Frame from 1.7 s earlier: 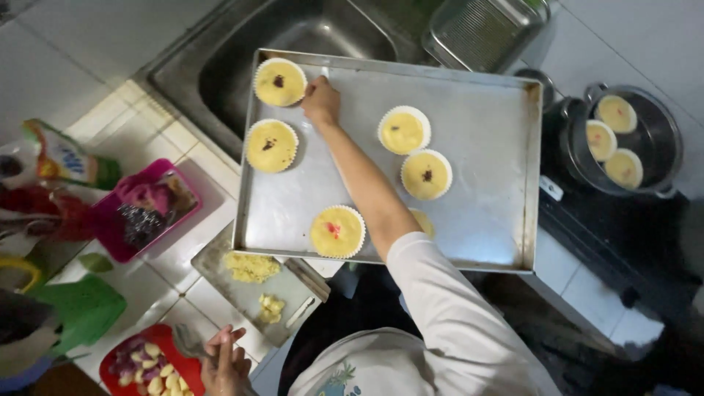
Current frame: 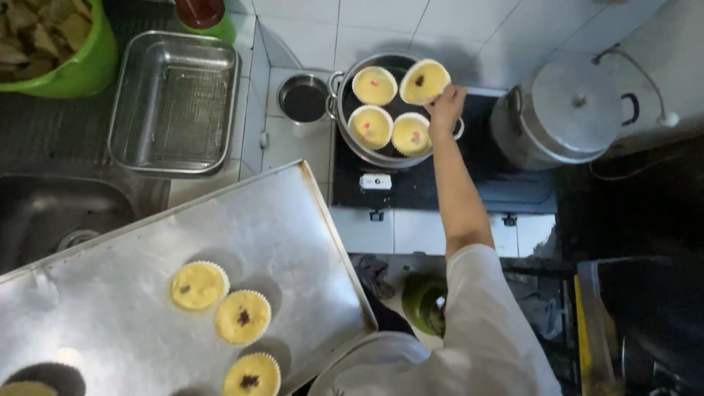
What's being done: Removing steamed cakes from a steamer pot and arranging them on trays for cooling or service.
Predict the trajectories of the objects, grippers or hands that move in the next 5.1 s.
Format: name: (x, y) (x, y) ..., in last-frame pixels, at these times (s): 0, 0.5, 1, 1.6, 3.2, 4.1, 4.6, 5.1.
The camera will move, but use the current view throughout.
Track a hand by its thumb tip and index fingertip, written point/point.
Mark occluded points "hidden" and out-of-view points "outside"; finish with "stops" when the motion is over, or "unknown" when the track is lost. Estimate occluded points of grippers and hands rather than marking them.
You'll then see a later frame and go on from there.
yellow cupcake with chocolate topping: (425, 82) (420, 90) (413, 99) stops
large metal baking tray: (187, 303) (187, 303) (187, 303) (178, 328) outside hidden outside outside
right hand: (452, 83)/(451, 84) (446, 92)/(450, 88) (337, 171)/(338, 152) (338, 218)/(339, 218) outside unknown

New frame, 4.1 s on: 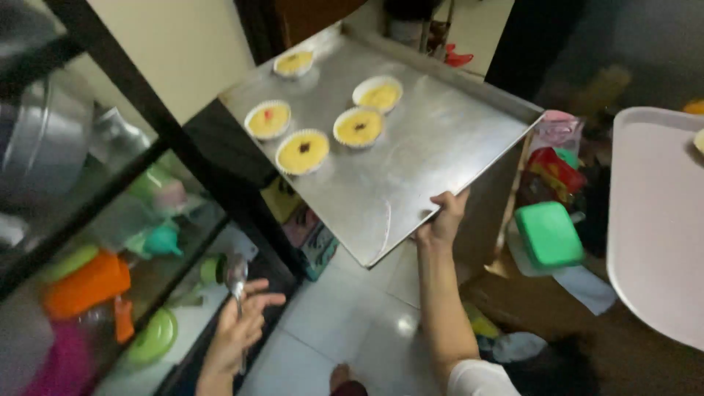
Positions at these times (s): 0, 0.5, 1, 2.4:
large metal baking tray: (374, 137) (294, 138) (306, 127) hidden
metal spoon: (239, 291) (293, 268) (325, 254) outside
right hand: (435, 201)/(456, 170) (362, 175)/(375, 157) (392, 242)/(389, 240) outside

